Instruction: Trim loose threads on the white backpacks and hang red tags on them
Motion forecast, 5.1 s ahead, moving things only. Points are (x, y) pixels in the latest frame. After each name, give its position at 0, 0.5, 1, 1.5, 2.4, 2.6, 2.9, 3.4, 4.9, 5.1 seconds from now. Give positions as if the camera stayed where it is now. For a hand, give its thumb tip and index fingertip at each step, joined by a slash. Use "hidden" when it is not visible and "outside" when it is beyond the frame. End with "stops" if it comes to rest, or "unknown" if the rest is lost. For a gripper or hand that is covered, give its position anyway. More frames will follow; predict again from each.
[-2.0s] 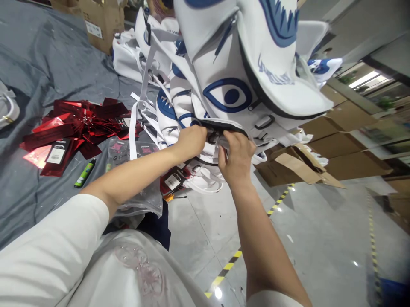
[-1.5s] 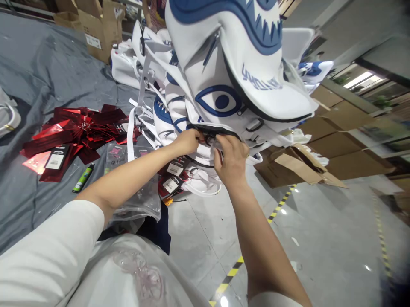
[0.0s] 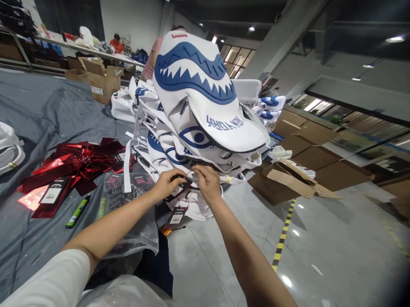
left hand: (184, 180)/(188, 178) (187, 171)/(189, 171) (188, 172)/(191, 174) (189, 174)/(191, 175) (190, 175)/(189, 174) (190, 174)/(188, 175) (190, 174)/(189, 174) (191, 174)/(191, 174) (189, 174)/(190, 174) (188, 175)/(188, 176)
right hand: (197, 169)/(191, 169) (195, 171)/(191, 174) (196, 171)/(191, 173) (195, 173)/(190, 175) (195, 174)/(192, 178) (195, 174)/(192, 178) (196, 173)/(191, 175) (194, 173)/(194, 172) stops

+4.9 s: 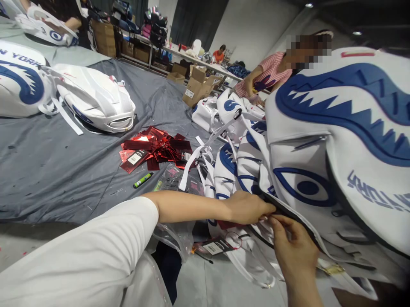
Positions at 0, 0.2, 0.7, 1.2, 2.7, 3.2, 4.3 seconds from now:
red hang tag with barcode: hidden hidden hidden hidden (138, 168) (196, 188) (277, 237)
left hand: (266, 217)/(265, 218) (263, 217)/(262, 219) (265, 219)/(262, 220) (265, 217)/(265, 217) (143, 151)/(140, 156) (219, 185)/(218, 186) (325, 232)/(320, 227)
right hand: (273, 219)/(271, 217) (272, 219)/(271, 218) (271, 219)/(271, 218) (271, 219)/(271, 218) (157, 155)/(159, 143) (344, 250)/(361, 240) (401, 275)/(380, 267)

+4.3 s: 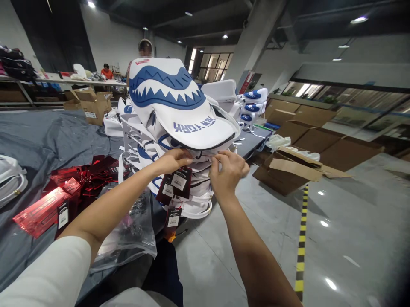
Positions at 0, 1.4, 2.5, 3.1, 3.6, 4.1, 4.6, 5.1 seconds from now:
red hang tag with barcode: (180, 181) (185, 182) (177, 188) (178, 189) (186, 189) (180, 193) (171, 188) (181, 186)
left hand: (190, 160)/(191, 159) (192, 165)/(195, 165) (192, 167)/(193, 168) (193, 166)/(192, 165) (194, 167)/(195, 164) (190, 170)/(196, 167) (185, 165)/(189, 165) (186, 163)/(182, 164)
right hand: (214, 157)/(211, 159) (197, 163)/(195, 165) (195, 166)/(194, 170) (196, 166)/(195, 170) unknown

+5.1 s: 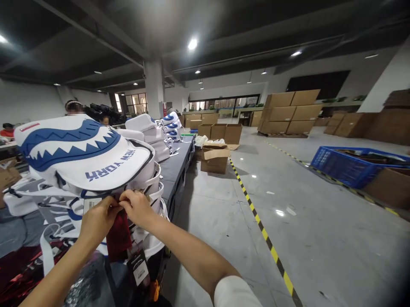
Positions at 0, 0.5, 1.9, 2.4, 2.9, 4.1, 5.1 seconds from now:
clear plastic bag of fasteners: (90, 281) (90, 281) (90, 281) (90, 281) (90, 281) outside outside
pile of shiny red tags: (26, 269) (26, 269) (26, 269) (26, 269) outside outside outside
stack of white shark-print backpacks: (90, 192) (90, 192) (129, 172) (134, 169) (117, 179) (102, 215) (102, 215)
red hang tag with barcode: (118, 235) (119, 233) (138, 212) stops
left hand: (118, 205)/(117, 207) (116, 207)/(113, 207) (109, 207)/(92, 221) (124, 194)/(108, 207) outside unknown

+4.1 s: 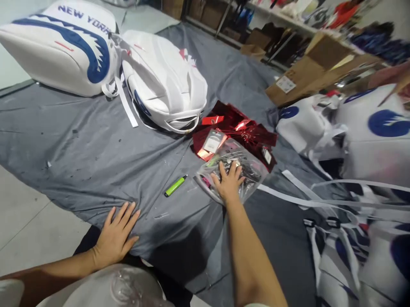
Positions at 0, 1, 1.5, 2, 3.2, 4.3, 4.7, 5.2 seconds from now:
white backpack with padded back: (163, 81) (154, 86) (149, 96) (100, 226) (92, 198) (94, 185) (91, 179) (89, 175)
green pen-shaped thread trimmer: (176, 185) (184, 223) (168, 253) (135, 195) (158, 238) (187, 240) (179, 230) (178, 226)
left hand: (139, 236)/(140, 213) (164, 118)/(163, 116) (142, 103)/(142, 95) unknown
right hand: (211, 175)/(219, 164) (170, 228)/(169, 223) (147, 268)/(152, 255) (101, 227)/(89, 209) (127, 257)/(145, 249) (149, 238)/(154, 234) (144, 220)/(146, 221) (143, 217)/(142, 220)

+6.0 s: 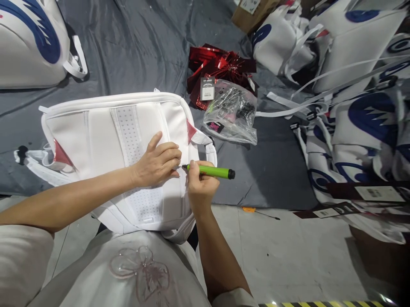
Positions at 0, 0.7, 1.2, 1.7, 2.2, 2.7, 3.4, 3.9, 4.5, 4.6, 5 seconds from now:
white backpack with padded back: (123, 159) (135, 203) (145, 228) (141, 223) (138, 210) (139, 202) (138, 198) (137, 198) (135, 197) stops
green pen-shaped thread trimmer: (210, 171) (221, 214) (181, 214) (171, 217) (173, 216) (167, 157) (169, 167) (172, 175) (168, 180) stops
left hand: (183, 176)/(178, 166) (168, 168)/(161, 158) (144, 202)/(133, 184) (148, 171)/(162, 140) (146, 169)/(169, 125) (146, 158)/(160, 124) (156, 158)/(169, 125) (155, 160)/(166, 124) (152, 152)/(164, 126) stops
right hand: (194, 161)/(192, 166) (210, 201)/(216, 180) (167, 201)/(165, 192) (162, 200)/(158, 199) (161, 198)/(154, 197) (162, 165)/(167, 141) (166, 167)/(171, 145) (164, 178)/(158, 175) (164, 180)/(151, 177) stops

